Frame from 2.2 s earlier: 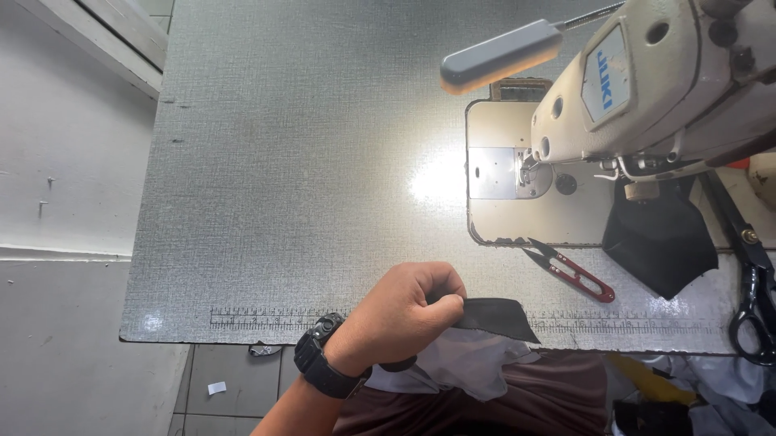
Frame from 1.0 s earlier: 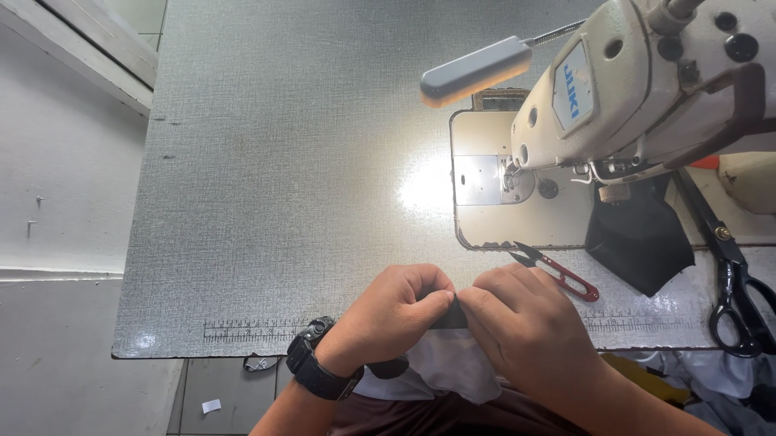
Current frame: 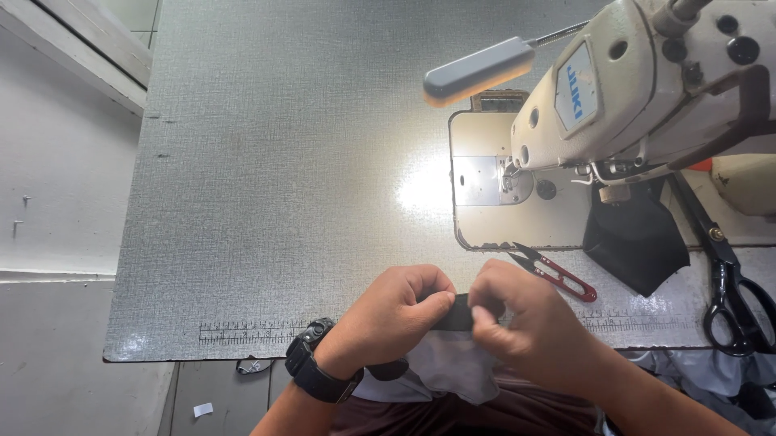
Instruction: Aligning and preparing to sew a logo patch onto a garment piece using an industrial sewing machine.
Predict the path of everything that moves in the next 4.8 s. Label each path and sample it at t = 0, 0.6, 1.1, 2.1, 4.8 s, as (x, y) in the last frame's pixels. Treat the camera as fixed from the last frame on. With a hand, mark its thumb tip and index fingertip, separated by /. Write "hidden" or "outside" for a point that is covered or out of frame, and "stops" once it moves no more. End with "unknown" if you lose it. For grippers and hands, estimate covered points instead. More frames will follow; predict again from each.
light blue jersey with black and yellow printed panel: (446, 355) (481, 354) (486, 342) (491, 355) hidden
left hand: (449, 296)/(448, 314) (471, 326)/(455, 316) (472, 332)/(465, 350) (457, 322)/(457, 345) unknown
right hand: (481, 311)/(486, 317) (494, 316)/(510, 322) (508, 340)/(511, 334) (536, 332)/(541, 339) unknown

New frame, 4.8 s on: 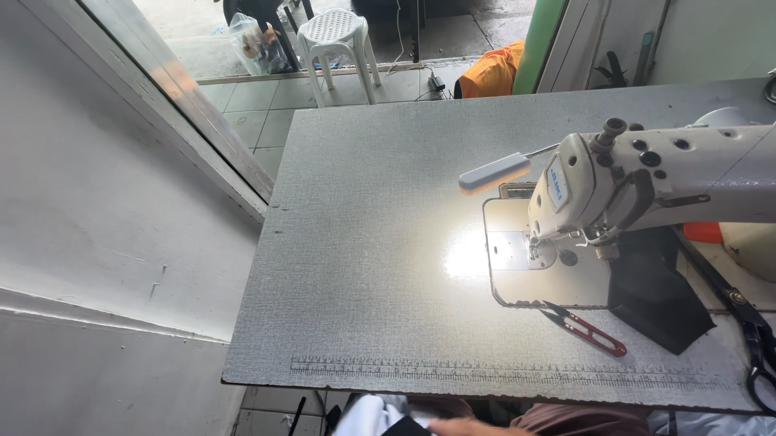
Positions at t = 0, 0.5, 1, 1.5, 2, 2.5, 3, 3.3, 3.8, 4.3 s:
light blue jersey with black and yellow printed panel: hidden (84, 428) (378, 127) (405, 204) (417, 220) stops
red thread snips: (584, 329) (584, 329) (584, 329) (584, 329) (584, 329) (584, 329) (584, 329) (584, 329) (595, 330) (518, 360)

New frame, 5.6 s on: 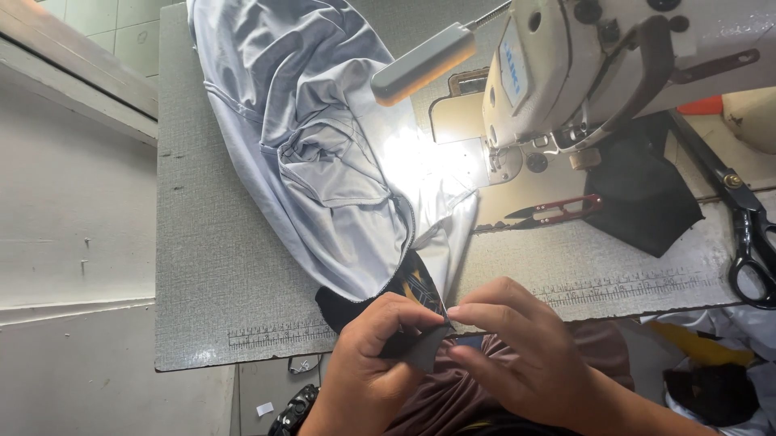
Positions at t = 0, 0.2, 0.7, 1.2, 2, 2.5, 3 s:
light blue jersey with black and yellow printed panel: (330, 157) (328, 158) (328, 159) (332, 171) (334, 169) (318, 168) (312, 176)
left hand: (433, 340)/(440, 327) (436, 344)/(440, 330) (420, 335)/(428, 332) (446, 324)/(451, 327) (462, 318)/(459, 294) (408, 268)/(378, 231) (440, 247)/(425, 242)
right hand: (458, 349)/(453, 314) (456, 338)/(448, 326) (465, 333)/(459, 331) (479, 287)/(462, 287) (471, 330)/(465, 307) (460, 321)/(472, 299) (469, 323)/(478, 308)

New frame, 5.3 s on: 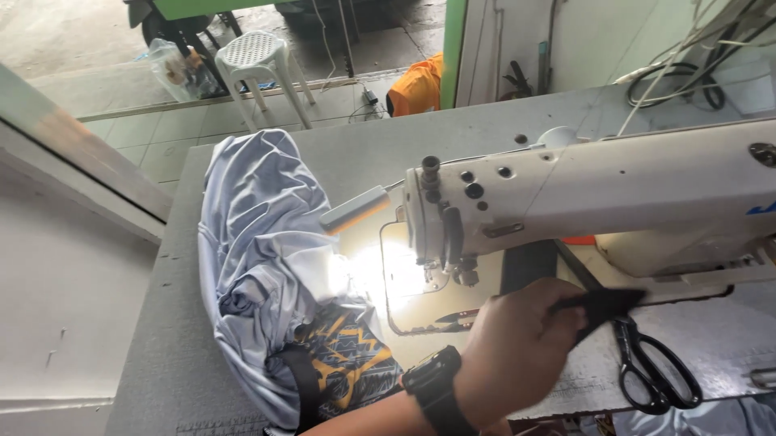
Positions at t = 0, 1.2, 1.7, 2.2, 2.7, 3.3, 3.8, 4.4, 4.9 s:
light blue jersey with black and yellow printed panel: hidden (279, 287) (256, 291) (263, 296) stops
black ribbed fabric strip: (540, 266) (200, 156) (323, 274) (345, 289) (337, 293) stops
left hand: (576, 314)/(581, 306) (31, 145)/(27, 122) (343, 365)/(349, 367) (367, 383)/(373, 374) (374, 376)/(372, 357) (374, 366)/(372, 348) (391, 379)/(385, 355) (381, 378)/(386, 367) (380, 369)/(386, 365)

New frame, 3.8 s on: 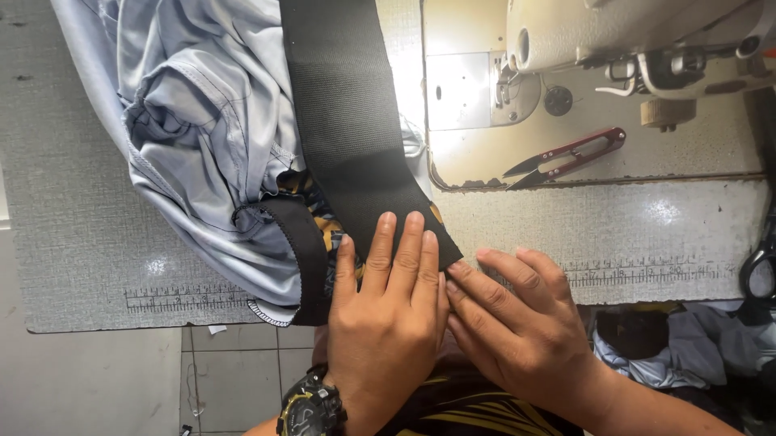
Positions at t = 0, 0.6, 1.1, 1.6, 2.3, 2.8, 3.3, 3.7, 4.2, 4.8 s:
light blue jersey with black and yellow printed panel: (206, 133) (208, 139) (208, 139) (209, 139) (207, 143) (206, 144) (207, 145) (203, 146) (222, 92) (236, 25)
black ribbed fabric strip: (349, 127) (349, 136) (349, 136) (348, 137) (350, 138) (349, 139) (349, 140) (344, 130) (390, 74) (425, 16)
left hand: (445, 277)/(433, 238) (432, 278)/(436, 258) (435, 270)/(439, 258) (436, 274)/(438, 262) (434, 275)/(439, 263) (431, 287)/(440, 269) (431, 289)/(439, 269) (428, 260)/(416, 248) (464, 203)/(451, 194) (487, 149)/(484, 85)
right hand: (448, 309)/(447, 289) (454, 311)/(452, 287) (450, 311)/(449, 290) (450, 309)/(450, 288) (447, 309)/(448, 286) (454, 313)/(454, 284) (448, 300)/(453, 264) (439, 300)/(445, 269) (474, 239)/(483, 211) (498, 184)/(509, 155)

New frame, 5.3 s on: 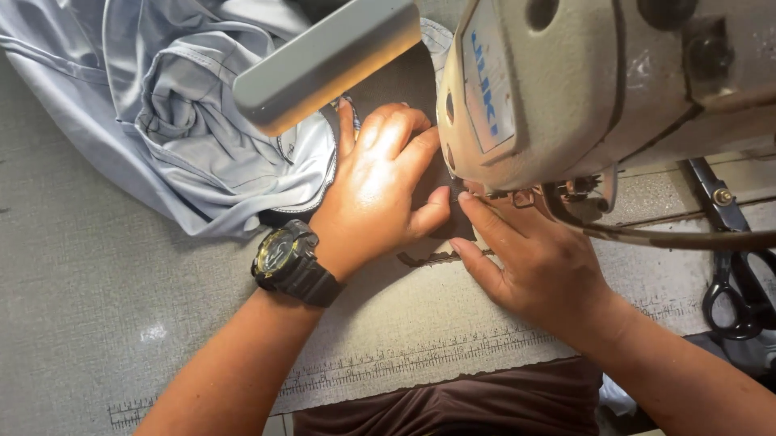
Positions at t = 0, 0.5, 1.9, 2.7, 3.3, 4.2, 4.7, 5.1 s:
light blue jersey with black and yellow printed panel: (194, 109) (197, 124) (194, 131) (199, 131) (200, 130) (202, 121) stops
black ribbed fabric strip: (398, 87) (398, 124) (397, 122) (398, 110) (399, 99) stops
left hand: (442, 193)/(436, 139) (448, 230)/(442, 202) (459, 227)/(433, 212) (439, 215)/(438, 201) (433, 201)/(432, 193) (440, 189)/(434, 191) stops
right hand: (457, 238)/(465, 199) (457, 236)/(466, 197) (462, 230)/(465, 194) (469, 226)/(467, 190) (464, 215)/(465, 181) stops

